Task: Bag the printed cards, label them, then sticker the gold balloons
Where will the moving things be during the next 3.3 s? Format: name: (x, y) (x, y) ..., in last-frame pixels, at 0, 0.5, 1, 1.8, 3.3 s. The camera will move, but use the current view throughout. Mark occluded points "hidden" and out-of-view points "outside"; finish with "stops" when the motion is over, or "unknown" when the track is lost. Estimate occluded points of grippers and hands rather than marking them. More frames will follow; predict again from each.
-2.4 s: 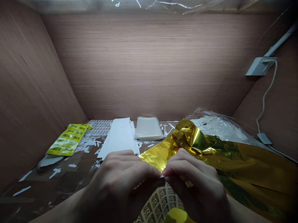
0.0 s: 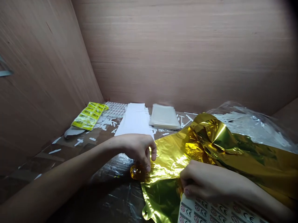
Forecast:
sheet of CE warning stickers: (214, 212) (211, 212) (212, 215) (217, 219) outside

